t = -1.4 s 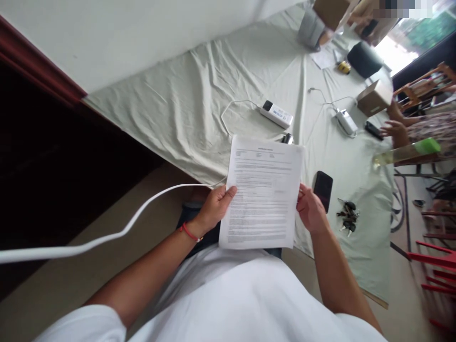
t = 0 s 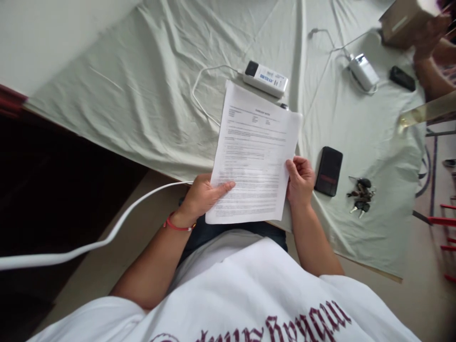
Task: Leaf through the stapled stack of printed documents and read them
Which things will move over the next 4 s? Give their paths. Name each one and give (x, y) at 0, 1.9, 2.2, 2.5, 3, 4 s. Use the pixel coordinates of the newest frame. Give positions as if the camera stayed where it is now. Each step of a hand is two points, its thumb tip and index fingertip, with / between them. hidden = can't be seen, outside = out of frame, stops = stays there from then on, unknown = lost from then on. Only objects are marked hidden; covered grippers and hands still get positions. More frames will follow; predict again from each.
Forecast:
stack of printed white documents: (254, 160) (248, 180) (257, 165) (256, 161) (256, 161) (261, 166)
right hand: (287, 160)/(289, 161) (282, 243)/(281, 243) (302, 159)/(300, 160) (291, 159)/(295, 155) (292, 160)/(292, 165) (296, 168)/(292, 171)

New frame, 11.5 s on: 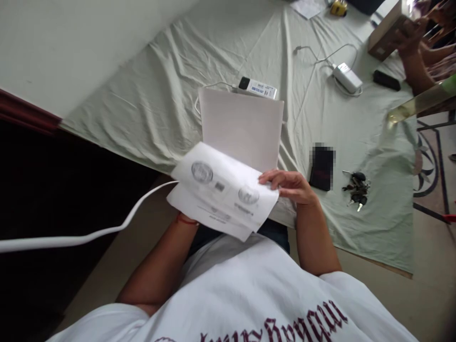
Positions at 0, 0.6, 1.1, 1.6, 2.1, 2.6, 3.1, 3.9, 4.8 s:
stack of printed white documents: (237, 163) (242, 155) (238, 159) (248, 173) (255, 177) (255, 179) (255, 180) (271, 193) (275, 183)
right hand: (278, 195)/(272, 189) (300, 169)/(284, 145) (281, 173)/(281, 151) (281, 159)/(284, 152) (287, 157)/(280, 159) (283, 159)/(277, 162) (283, 159)/(275, 163) (296, 163)/(297, 169) (296, 154)/(295, 157)

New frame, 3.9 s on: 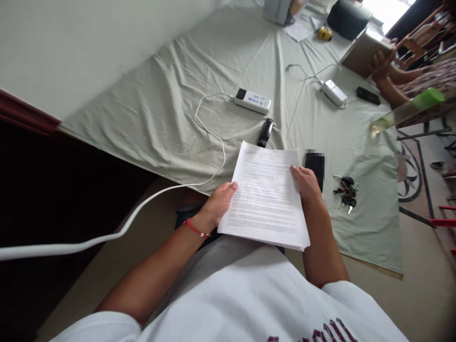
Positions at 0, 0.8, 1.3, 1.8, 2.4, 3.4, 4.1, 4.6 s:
stack of printed white documents: (266, 195) (269, 185) (271, 181) (273, 183) (270, 182) (260, 194) (255, 199) (253, 202)
left hand: (244, 182)/(243, 190) (246, 171)/(246, 182) (249, 165)/(249, 176) (253, 173)/(249, 182) (252, 172)/(251, 181) (249, 184)/(241, 196) (238, 193)/(238, 203) (227, 204)/(232, 204)
right hand: (289, 166)/(290, 172) (289, 158)/(288, 161) (290, 154)/(289, 158) (297, 159)/(296, 165) (264, 108)/(264, 103) (257, 128)/(252, 128) (278, 116)/(275, 114) (294, 183)/(287, 193)

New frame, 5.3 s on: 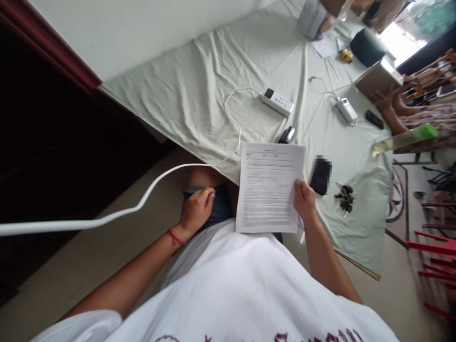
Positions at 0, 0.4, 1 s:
left hand: (215, 193)/(217, 196) (197, 214)/(206, 216) (185, 207)/(188, 210)

